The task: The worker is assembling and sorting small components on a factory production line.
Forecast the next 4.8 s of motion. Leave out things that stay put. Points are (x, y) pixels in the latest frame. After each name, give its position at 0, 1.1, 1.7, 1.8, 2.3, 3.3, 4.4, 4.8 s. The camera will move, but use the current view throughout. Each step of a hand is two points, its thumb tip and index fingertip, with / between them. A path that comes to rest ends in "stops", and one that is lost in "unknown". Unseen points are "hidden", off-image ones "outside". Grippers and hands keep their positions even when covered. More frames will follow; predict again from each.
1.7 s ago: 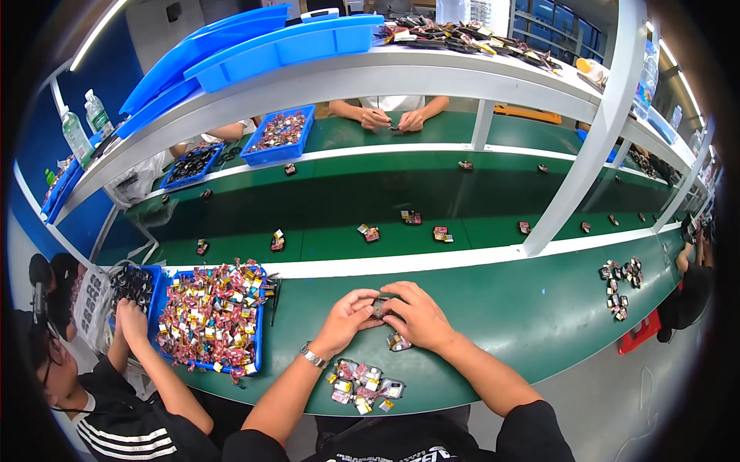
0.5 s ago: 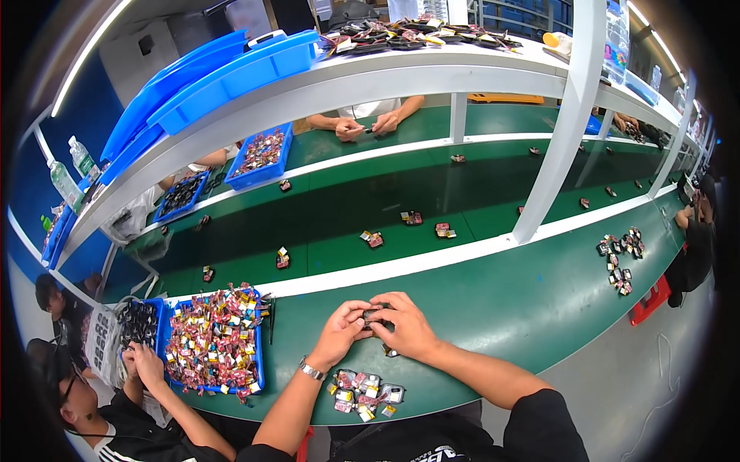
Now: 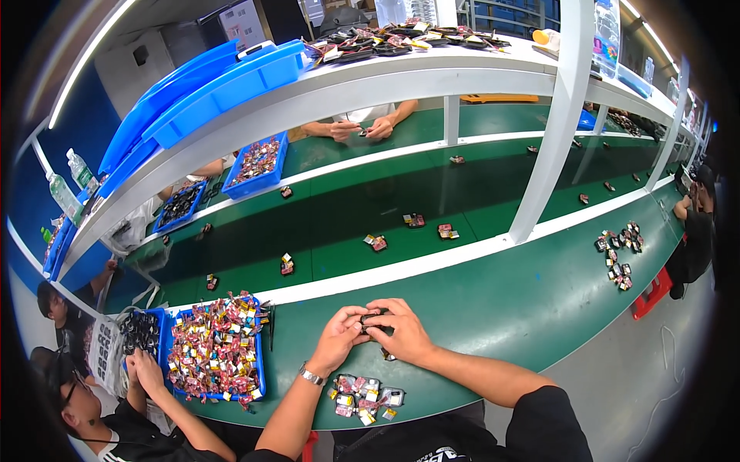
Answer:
black shell with pink circuit board: (372, 321) (384, 311) (366, 318) (368, 318) (381, 318) (352, 258) stops
black shell with pink circuit board: (414, 219) (414, 219) (414, 219) (414, 219) (414, 219) (460, 210) (420, 326) (420, 326)
black shell with circuit board and battery: (376, 243) (376, 243) (376, 243) (376, 243) (376, 243) (376, 243) (413, 246) (344, 335)
right hand: (373, 330)/(368, 323) (372, 327)/(367, 317) (372, 326)/(371, 317) (372, 326)/(371, 318) (371, 325)/(372, 315) (462, 210)/(467, 199) (430, 255)/(431, 233) (381, 331)/(362, 315)

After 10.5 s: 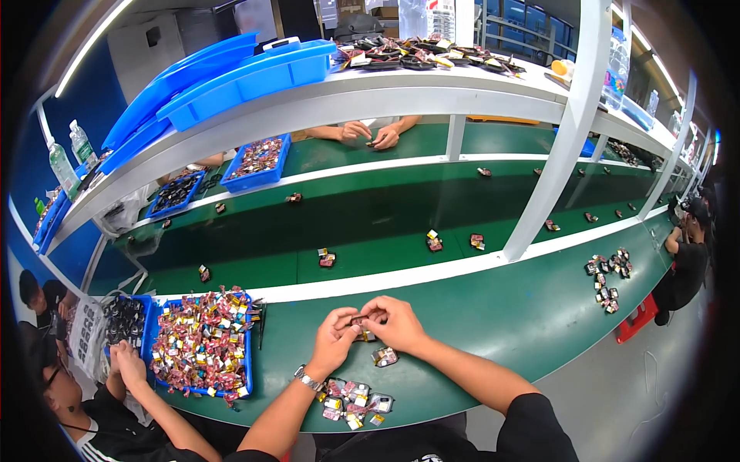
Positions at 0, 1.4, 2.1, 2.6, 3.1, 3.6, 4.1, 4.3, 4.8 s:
black shell with circuit board and battery: (362, 323) (432, 255) stops
black shell with circuit board and battery: (434, 241) (344, 334) (345, 325) (351, 330) (358, 327) (355, 327) (360, 325) (358, 325) (350, 330)
right hand: (363, 322)/(365, 313) (373, 336)/(357, 315) (369, 331)/(367, 325) (365, 337)/(362, 332) (362, 332)/(359, 324) (359, 334)/(353, 325) (361, 332)/(355, 322) stops

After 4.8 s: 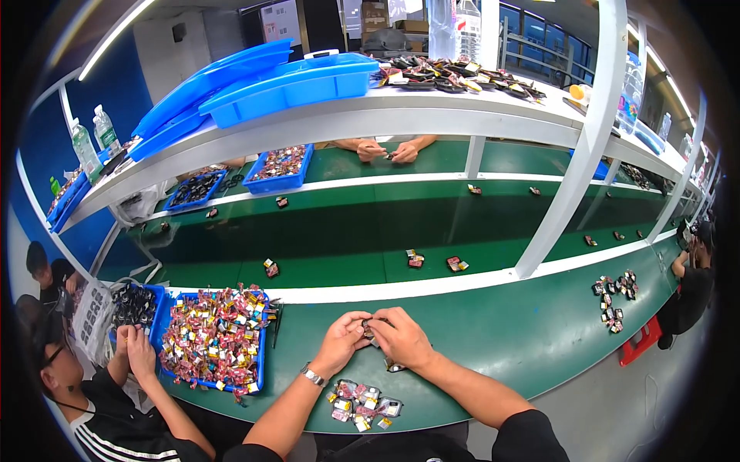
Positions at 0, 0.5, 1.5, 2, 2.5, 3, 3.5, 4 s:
black shell with circuit board and battery: (369, 330) (369, 329) (380, 324) (398, 277) stops
black shell with circuit board and battery: (415, 259) (415, 259) (415, 259) (415, 259) (457, 266) (359, 370) (338, 321) (355, 321)
right hand: (375, 334)/(371, 325) (373, 332)/(373, 325) (378, 328)/(378, 319) (400, 266)/(405, 259) (444, 260)/(460, 249) (391, 328)/(377, 303) (377, 323)/(376, 311) (382, 330)/(375, 321)

